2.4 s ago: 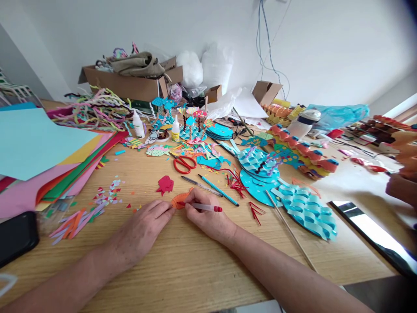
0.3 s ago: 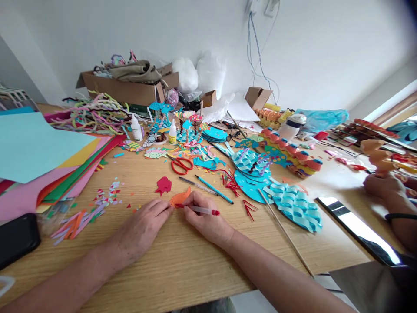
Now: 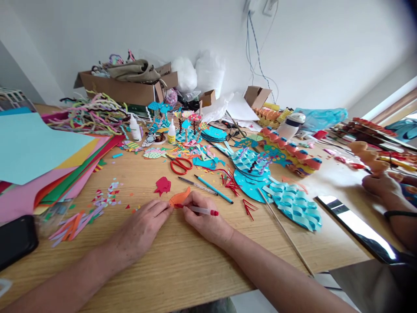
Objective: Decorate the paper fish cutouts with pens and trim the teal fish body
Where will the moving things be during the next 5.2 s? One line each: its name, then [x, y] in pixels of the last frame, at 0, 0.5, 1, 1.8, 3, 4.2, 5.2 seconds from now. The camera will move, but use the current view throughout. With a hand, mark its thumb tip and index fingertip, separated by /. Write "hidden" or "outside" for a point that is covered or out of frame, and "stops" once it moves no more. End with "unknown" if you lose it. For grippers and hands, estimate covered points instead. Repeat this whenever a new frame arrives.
right hand: [184, 209]/[182, 210] [187, 209]/[186, 211] [187, 209]/[187, 211] [188, 209]/[188, 211] [191, 206]/[190, 207] [190, 208]/[190, 209] [193, 206]/[193, 206]

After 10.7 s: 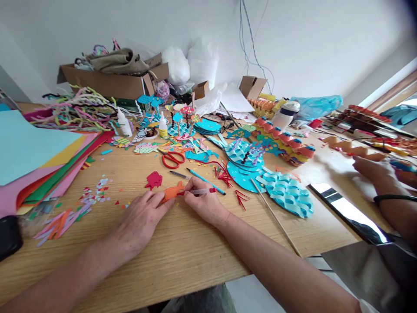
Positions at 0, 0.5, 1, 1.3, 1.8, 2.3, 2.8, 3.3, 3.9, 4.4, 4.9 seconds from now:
red marker pen: [197, 191] [200, 190] [199, 191] [198, 191] [199, 190] [199, 190] [198, 189] [201, 188] [201, 186] [194, 189] [188, 195]
left hand: [158, 208]/[174, 201] [159, 209]/[174, 201] [159, 208]/[175, 200] [158, 208]/[174, 201] [158, 207]/[174, 201] [157, 209]/[174, 201] [156, 207]/[174, 201] [157, 208]/[173, 202] [144, 206]/[168, 198] [139, 206]/[162, 202] [143, 207]/[162, 206]
right hand: [188, 194]/[187, 195] [190, 193]/[188, 193] [188, 193]/[187, 195] [187, 192]/[187, 193] [189, 192]/[189, 192] [190, 192]/[188, 192] [188, 190]/[187, 191] [190, 189]/[190, 190] [190, 187]/[190, 188] [181, 191]/[180, 192] [176, 195]/[175, 196]

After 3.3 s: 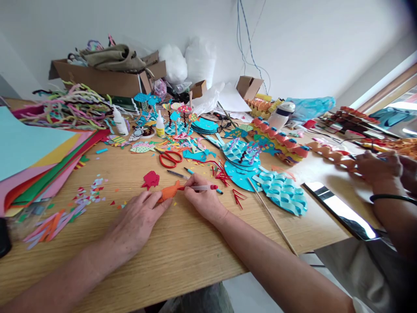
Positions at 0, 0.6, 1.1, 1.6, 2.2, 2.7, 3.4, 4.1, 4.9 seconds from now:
red marker pen: [198, 188] [199, 186] [192, 188] [185, 194] [184, 195] [184, 195] [184, 197] [184, 198] [187, 196]
left hand: [154, 208]/[171, 201] [141, 206]/[166, 198] [135, 206]/[160, 202] [140, 207]/[159, 206] [144, 210]/[164, 202] stops
right hand: [187, 189]/[187, 189] [188, 186]/[188, 188] [179, 191]/[178, 191] [173, 195]/[173, 195] [172, 195]/[171, 195] [172, 195]/[171, 195] [172, 197]/[171, 199] stops

